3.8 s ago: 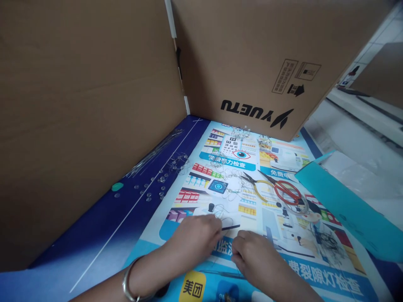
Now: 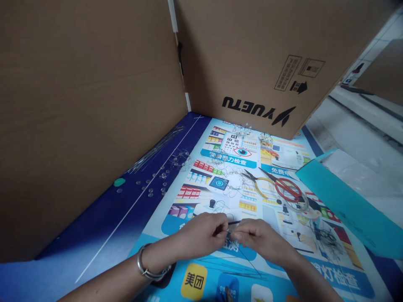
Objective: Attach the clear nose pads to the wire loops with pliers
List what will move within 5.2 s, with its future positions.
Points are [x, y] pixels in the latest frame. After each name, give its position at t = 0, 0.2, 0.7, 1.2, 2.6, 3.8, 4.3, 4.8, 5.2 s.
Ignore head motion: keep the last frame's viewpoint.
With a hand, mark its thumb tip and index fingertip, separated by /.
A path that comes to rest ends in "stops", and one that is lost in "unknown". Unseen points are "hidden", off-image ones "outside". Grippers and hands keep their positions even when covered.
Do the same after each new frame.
thin wire loop with clear bead: [229, 232] [229, 229] [229, 229] [229, 226] [231, 223] [237, 236] [239, 236] [237, 230] [233, 223]
left hand: [221, 234]/[224, 236] [223, 231]/[224, 235] [223, 229]/[226, 234] [225, 225]/[226, 228] [228, 222]/[228, 226] [231, 240]/[229, 244] [228, 242]/[230, 241] [227, 235]/[231, 234] [224, 231]/[226, 233]
right hand: [236, 233]/[238, 246] [235, 234]/[230, 236] [234, 234]/[231, 234] [231, 225]/[232, 225] [234, 222]/[234, 224] [251, 253]/[245, 255] [251, 250]/[248, 253] [250, 238]/[245, 243] [241, 229]/[239, 234]

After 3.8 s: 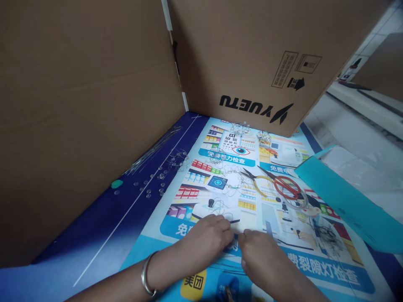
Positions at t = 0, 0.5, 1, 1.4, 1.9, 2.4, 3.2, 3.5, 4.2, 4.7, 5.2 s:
thin wire loop with clear bead: [236, 235] [238, 235] [236, 229] [232, 222] [227, 216] [227, 215] [225, 211] [224, 211] [226, 211] stops
left hand: [230, 239]/[228, 243] [227, 241]/[229, 240] [226, 235]/[230, 233] [223, 230]/[224, 232] [219, 220]/[220, 221] [219, 220]/[219, 222] [215, 212]/[219, 216] [216, 209]/[221, 213] [223, 211]/[222, 214] stops
right hand: [250, 252]/[244, 254] [250, 249]/[248, 252] [249, 237]/[244, 242] [240, 228]/[238, 233] [234, 221]/[231, 225] [238, 221]/[233, 223] [237, 217]/[228, 218] [232, 215]/[225, 216] [230, 211]/[228, 213] stops

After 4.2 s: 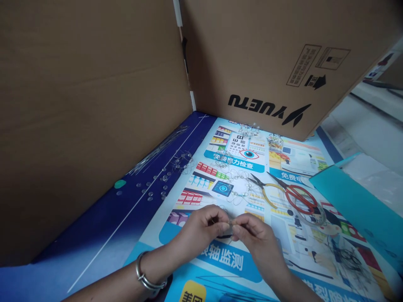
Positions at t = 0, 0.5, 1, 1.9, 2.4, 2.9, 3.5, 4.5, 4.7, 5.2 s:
thin wire loop with clear bead: [231, 225] [231, 225] [232, 228] [212, 205] [213, 204] [212, 203] [213, 204] [213, 202] [213, 202] [218, 209]
left hand: [228, 225]/[226, 228] [230, 226]/[226, 229] [230, 227]/[227, 230] [203, 203]/[205, 207] [206, 202]/[207, 205] [207, 202]/[208, 204] [207, 202]/[207, 205] [208, 201]/[207, 204] [207, 201]/[208, 203] [217, 211]/[212, 201]
right hand: [235, 226]/[234, 227] [235, 226]/[234, 228] [236, 229]/[233, 230] [241, 231]/[233, 229] [244, 237]/[238, 237] [241, 235]/[229, 228] [249, 238]/[240, 235] [245, 239]/[236, 228] [243, 243]/[234, 229] [241, 244]/[233, 230]

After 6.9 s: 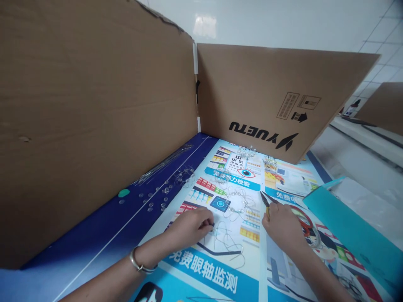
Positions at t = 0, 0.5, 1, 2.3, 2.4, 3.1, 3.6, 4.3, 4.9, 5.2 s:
yellow-handled needle-nose pliers: [268, 207] [273, 204] [262, 217] [266, 216] [266, 216] [265, 215] [261, 215] stops
thin wire loop with clear bead: [214, 226] [214, 228] [238, 221] [255, 213] [255, 213] [252, 211] [241, 200] [239, 203] stops
left hand: [210, 227]/[211, 226] [208, 230]/[208, 232] [228, 223]/[232, 228] [256, 211]/[256, 214] [255, 211]/[255, 214] [254, 205]/[250, 211] [242, 186]/[240, 193] [246, 190]/[241, 196] stops
right hand: [268, 213]/[270, 212] [275, 205]/[267, 203] [254, 225]/[249, 221] [256, 220]/[256, 222] [256, 220]/[256, 222] [258, 220]/[255, 220] [262, 218]/[262, 207] [270, 219]/[262, 209] stops

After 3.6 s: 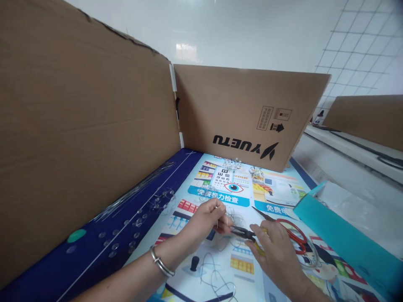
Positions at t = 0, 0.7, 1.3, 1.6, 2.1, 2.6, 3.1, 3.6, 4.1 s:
yellow-handled needle-nose pliers: [251, 237] [251, 237] [250, 238] [249, 239] [248, 242] [251, 247] [253, 251] [254, 244] [254, 238]
left hand: [227, 205]/[225, 215] [231, 210]/[227, 218] [230, 213]/[227, 220] [231, 212]/[226, 220] [232, 211]/[227, 219] [232, 213]/[227, 220] [232, 216]/[230, 222] [231, 214]/[230, 221] [225, 210]/[224, 217]
right hand: [253, 240]/[252, 226] [262, 239]/[252, 229] [263, 239]/[251, 231] [261, 241]/[251, 231] [257, 243]/[250, 235] [256, 253]/[249, 243] [253, 259]/[251, 258] [257, 249]/[251, 241] [257, 243]/[253, 229]

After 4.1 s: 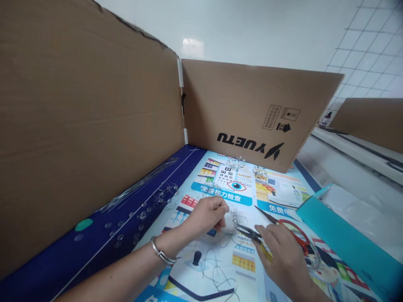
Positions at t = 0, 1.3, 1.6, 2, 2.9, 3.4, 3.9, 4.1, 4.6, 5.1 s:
yellow-handled needle-nose pliers: [257, 237] [250, 244] [249, 244] [247, 246] [249, 256] [250, 258] [251, 239] stops
thin wire loop with clear bead: [232, 217] [231, 229] [230, 229] [229, 227] [231, 233] [232, 234] [231, 217] stops
left hand: [229, 207]/[227, 214] [230, 223]/[232, 226] [231, 220]/[232, 224] [233, 215]/[232, 223] [235, 223]/[235, 231] [236, 223]/[235, 231] [230, 208]/[229, 216] [230, 208]/[230, 215] [231, 209]/[231, 217] [231, 211]/[232, 217]
right hand: [259, 242]/[256, 228] [262, 246]/[251, 235] [260, 247]/[251, 236] [256, 251]/[250, 238] [252, 264]/[248, 251] [250, 265]/[248, 253] [251, 247]/[253, 231] stops

